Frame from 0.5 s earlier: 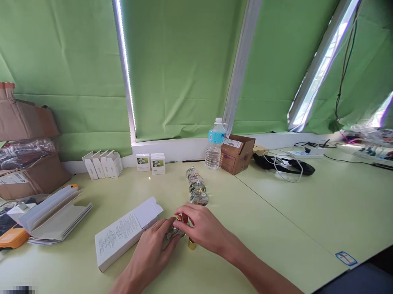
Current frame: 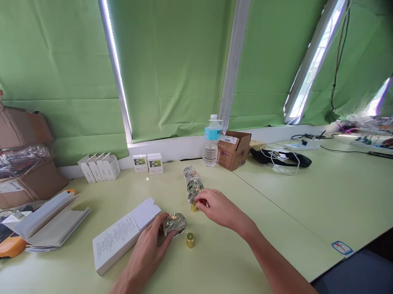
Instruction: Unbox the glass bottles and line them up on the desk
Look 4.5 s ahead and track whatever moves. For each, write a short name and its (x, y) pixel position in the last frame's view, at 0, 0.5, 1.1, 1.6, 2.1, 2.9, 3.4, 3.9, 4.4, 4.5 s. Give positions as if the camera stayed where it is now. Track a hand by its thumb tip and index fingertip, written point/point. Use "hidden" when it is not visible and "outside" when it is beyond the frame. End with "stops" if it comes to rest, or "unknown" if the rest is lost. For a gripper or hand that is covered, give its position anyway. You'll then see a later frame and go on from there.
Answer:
round glass bottle with gold nozzle: (175, 224) (193, 214) (195, 204) stops
large gold bottle cap: (190, 240) (190, 240) (190, 240) (194, 229) (195, 222) (194, 224) (193, 227) (193, 227) hidden hidden
small gold sprayer cap: (193, 207) hidden hidden (206, 226) (200, 221) (200, 224) (199, 226) hidden hidden hidden
white printed perfume box: (115, 243) (115, 243) (115, 243) (115, 243) (115, 243) (134, 234) (131, 230) (97, 257) stops
white cardboard insert: (145, 213) (145, 213) (145, 213) (145, 213) (145, 213) (154, 216) (167, 203) (165, 212) (153, 212) (153, 215)
left hand: (174, 230)/(172, 220) (188, 217)/(188, 209) (196, 222)/(190, 220) (192, 235)/(196, 228) (194, 228)/(192, 232) (137, 246)/(138, 210) (134, 244)/(135, 204) (145, 227)/(148, 203) (129, 212)/(123, 213) (129, 215)/(129, 218)
right hand: (199, 201)/(197, 209) (218, 213)/(210, 214) (223, 224)/(213, 225) (212, 223)/(210, 226) (216, 228)/(215, 236) (177, 243)/(168, 229) (186, 204)/(179, 209) (197, 199)/(183, 201) (180, 214)/(171, 213) (178, 217)/(169, 216)

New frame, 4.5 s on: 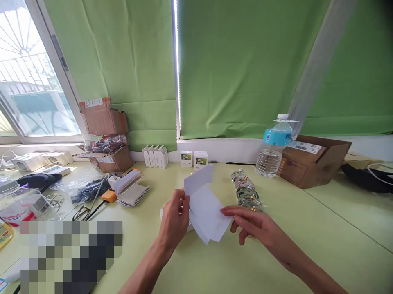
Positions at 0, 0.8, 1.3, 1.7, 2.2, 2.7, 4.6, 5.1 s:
white printed perfume box: (188, 225) (188, 225) (188, 225) (188, 225) (188, 225) (188, 225) (168, 158) (169, 159)
white cardboard insert: (206, 207) (139, 182) (132, 180) (129, 181) (126, 181) stops
left hand: (188, 200)/(188, 202) (138, 187)/(136, 181) (131, 189)/(124, 181) (127, 192)/(123, 188) (137, 187)/(129, 184) (153, 195)/(148, 187) (180, 169)/(173, 168) (192, 167)/(191, 158)
right hand: (237, 217)/(224, 214) (235, 220)/(224, 214) (234, 224)/(223, 219) (230, 226)/(224, 227) (229, 225)/(224, 230) (229, 228)/(224, 232) unknown

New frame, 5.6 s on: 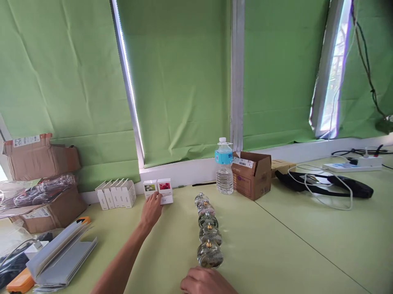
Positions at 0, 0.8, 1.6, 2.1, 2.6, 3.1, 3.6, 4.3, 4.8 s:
white printed perfume box: (163, 199) (162, 280) outside outside outside outside (157, 293) (159, 293) outside
white cardboard insert: hidden hidden hidden hidden outside outside (167, 283) (170, 285) outside
left hand: (161, 205)/(164, 199) outside/(168, 247) outside/(180, 293) outside/(179, 279) outside/(169, 273) outside/(174, 281) outside/(167, 272) outside/(166, 266) outside/(169, 279)
right hand: outside (177, 271)/(169, 259) outside/(171, 276) outside/(172, 276) (178, 290)/(176, 265) outside outside (175, 291)/(168, 293) outside

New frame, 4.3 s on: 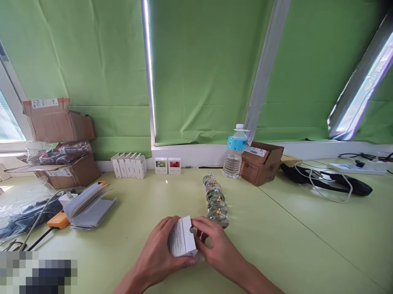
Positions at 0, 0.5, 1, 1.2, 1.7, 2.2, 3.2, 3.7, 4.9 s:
white printed perfume box: (177, 239) (176, 245) (175, 247) (177, 248) (178, 244) (180, 247) (182, 254) stops
white cardboard insert: (189, 234) (189, 242) (188, 246) (190, 247) (190, 240) (192, 245) (196, 251) stops
left hand: (191, 263)/(183, 222) (195, 280)/(188, 230) (192, 286)/(187, 228) (194, 288)/(189, 230) (196, 277)/(188, 225) (196, 283)/(190, 233) (203, 293)/(193, 237) stops
right hand: (193, 238)/(188, 239) (193, 244)/(191, 241) (196, 233)/(191, 234) (198, 231)/(198, 233) (194, 246)/(196, 255) (197, 254)/(198, 263) (193, 262)/(201, 266) (192, 265)/(198, 270) (188, 265)/(190, 269)

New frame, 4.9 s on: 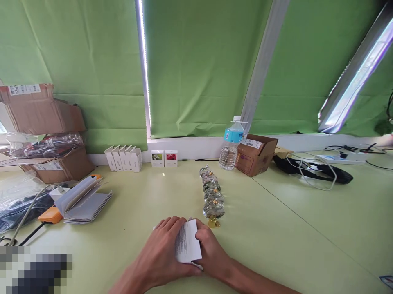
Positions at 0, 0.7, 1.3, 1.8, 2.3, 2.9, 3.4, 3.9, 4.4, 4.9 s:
white printed perfume box: (182, 243) (174, 236) (153, 225) (143, 225) stops
white cardboard insert: (195, 240) (183, 234) (170, 223) (163, 213) stops
round glass bottle with silver nozzle: hidden (187, 231) (188, 228) (190, 237) (186, 238) (187, 233) (188, 229) (188, 229) (193, 237) (194, 238)
silver bottle cap: hidden (196, 233) (204, 220) (204, 225) (200, 223) (199, 220) (214, 217) (224, 248) hidden hidden
left hand: (199, 279)/(192, 229) (189, 261)/(187, 216) (174, 242)/(171, 208) (202, 261)/(194, 220) (195, 242)/(197, 231) (193, 242)/(194, 232) (188, 235)/(187, 222) (187, 233)/(185, 223) (198, 242)/(199, 231) (200, 241)/(199, 235)
right hand: (186, 252)/(189, 255) (192, 237)/(190, 236) (201, 223)/(203, 225) (202, 229)/(207, 232) (197, 229)/(193, 219) (197, 228)/(191, 215) (206, 218)/(207, 221) (224, 270)/(216, 246) (197, 231)/(197, 228) (202, 229)/(195, 232)

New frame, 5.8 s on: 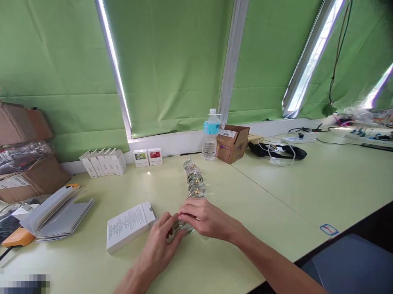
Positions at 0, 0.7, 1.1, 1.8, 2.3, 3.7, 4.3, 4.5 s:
white printed perfume box: (128, 226) (128, 226) (128, 226) (128, 226) (128, 226) (135, 209) (135, 207) (136, 211)
white cardboard insert: (149, 212) (149, 212) (149, 212) (149, 212) hidden (148, 199) (154, 183) (163, 175)
round glass bottle with silver nozzle: (181, 228) (188, 224) (192, 224) (208, 213) (200, 215) stops
silver bottle cap: hidden (207, 232) (208, 234) (205, 231) (204, 230) hidden hidden (198, 235)
left hand: (184, 230)/(185, 220) (186, 232)/(185, 221) (189, 230)/(188, 218) (202, 217)/(200, 206) (178, 204)/(177, 200) (140, 216)/(134, 193) (140, 214)/(131, 193) (145, 212)/(127, 188)
right hand: (182, 218)/(181, 222) (200, 188)/(195, 188) (213, 231)/(205, 230) (216, 243)/(203, 230) (214, 227)/(209, 229) (169, 218)/(164, 208) (171, 180)/(170, 185) (177, 177)/(177, 185)

